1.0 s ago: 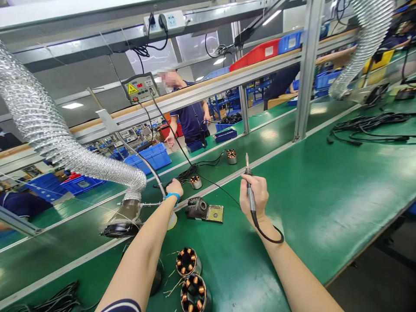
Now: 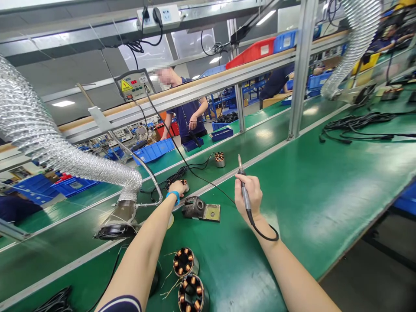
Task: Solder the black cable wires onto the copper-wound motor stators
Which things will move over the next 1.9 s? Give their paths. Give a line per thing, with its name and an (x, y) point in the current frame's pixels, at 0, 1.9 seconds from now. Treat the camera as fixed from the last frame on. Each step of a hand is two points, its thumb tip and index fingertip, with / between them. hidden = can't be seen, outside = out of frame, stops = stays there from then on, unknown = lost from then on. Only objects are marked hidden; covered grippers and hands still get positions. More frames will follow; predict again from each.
soldering iron: (244, 191) (239, 268)
left hand: (187, 187)/(184, 187) (147, 253)/(144, 253)
right hand: (238, 181)/(236, 176) (219, 250)/(221, 229)

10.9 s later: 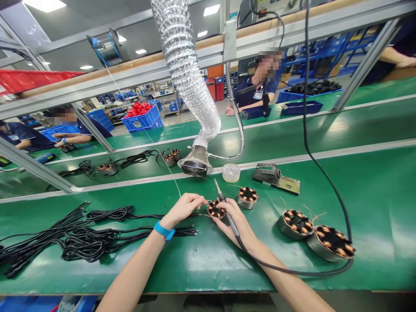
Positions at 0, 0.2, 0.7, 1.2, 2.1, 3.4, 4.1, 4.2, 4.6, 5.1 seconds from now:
soldering iron: (229, 217) (228, 216) (228, 214) (226, 210) (223, 207) (216, 210) (217, 206) (223, 206) (233, 212) (239, 212)
copper-wound motor stator: (217, 211) (217, 210) (216, 209) (214, 207) (208, 206) stops
thin solder wire: (170, 172) (170, 172) (170, 172) (170, 172) (170, 172) (170, 172) (159, 162) stops
left hand: (207, 199)/(209, 207) (205, 218)/(203, 222) (195, 208)/(194, 211) (199, 222)/(198, 222) (202, 199)/(205, 202) (205, 208)/(205, 212) (198, 198)/(197, 202) stops
right hand: (217, 217)/(217, 207) (216, 216)/(216, 206) (216, 215)/(216, 205) (213, 212)/(215, 202) (208, 203)/(209, 195) (206, 204)/(204, 201) (209, 199)/(205, 194) (214, 198)/(211, 191) (220, 204)/(214, 208) (224, 202)/(218, 208)

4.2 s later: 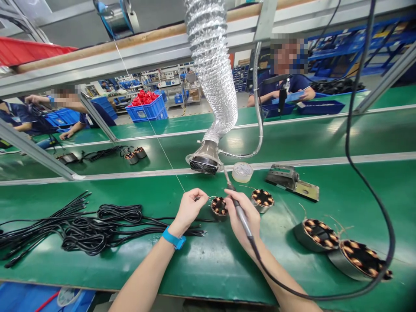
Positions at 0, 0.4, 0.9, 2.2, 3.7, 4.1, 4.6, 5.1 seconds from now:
soldering iron: (239, 211) (252, 219) (258, 219) (226, 203) (252, 220) (259, 219) (254, 217) (232, 211)
right hand: (229, 201)/(225, 193) (236, 208)/(229, 212) (240, 207)/(232, 212) (219, 199)/(212, 191) (236, 210)/(229, 215) (241, 209)/(232, 211) (240, 207)/(233, 208) (222, 202)/(217, 195)

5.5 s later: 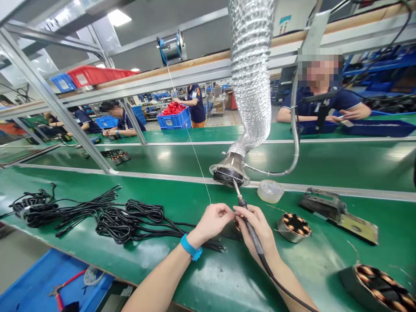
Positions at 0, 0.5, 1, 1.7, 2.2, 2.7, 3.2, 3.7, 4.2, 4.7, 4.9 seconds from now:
soldering iron: (251, 228) (250, 233) (255, 233) (290, 257) (280, 264) (278, 263) (282, 265) (283, 263) (284, 262) (249, 232) (247, 226)
left hand: (237, 215)/(235, 220) (238, 220)/(232, 222) (231, 217)/(226, 221) (232, 222)/(226, 224) (231, 220)/(226, 222) (231, 219)/(224, 221) (231, 220)/(225, 222) (231, 220)/(225, 223) (232, 219)/(226, 223) (234, 216)/(225, 219) (233, 217)/(223, 215)
right hand: (241, 217)/(234, 208) (240, 222)/(234, 214) (242, 223)/(240, 215) (267, 235)/(258, 234) (260, 244)/(251, 246) (261, 243)/(250, 246) (263, 243)/(252, 244) (266, 243)/(255, 244) (266, 242)/(255, 240) (237, 226)/(238, 209) (239, 224)/(237, 209)

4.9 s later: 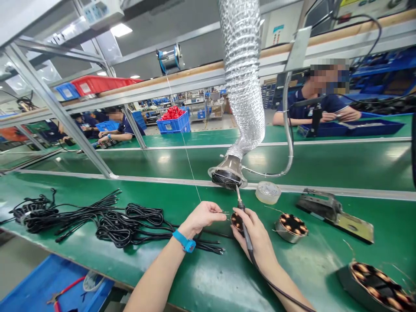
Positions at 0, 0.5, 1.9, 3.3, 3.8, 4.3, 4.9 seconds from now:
soldering iron: (245, 227) (248, 229) (250, 233) (275, 232) (260, 228) (264, 229) (262, 225)
copper-wound motor stator: (238, 222) (239, 222) (238, 222) (202, 190) stops
copper-wound motor stator: (291, 228) (291, 228) (291, 228) (270, 226) (249, 221) stops
thin solder wire: (189, 162) (194, 163) (197, 167) (204, 163) stops
left hand: (231, 218)/(221, 217) (227, 213)/(219, 217) (228, 213)/(226, 222) (231, 213)/(228, 216) (239, 215)/(234, 223) (240, 204)/(237, 210) (239, 201)/(240, 211)
right hand: (237, 225)/(235, 210) (239, 225)/(236, 212) (239, 226)/(237, 214) (273, 230)/(268, 214) (247, 228)/(251, 212) (249, 230)/(253, 213) (249, 225)/(252, 212)

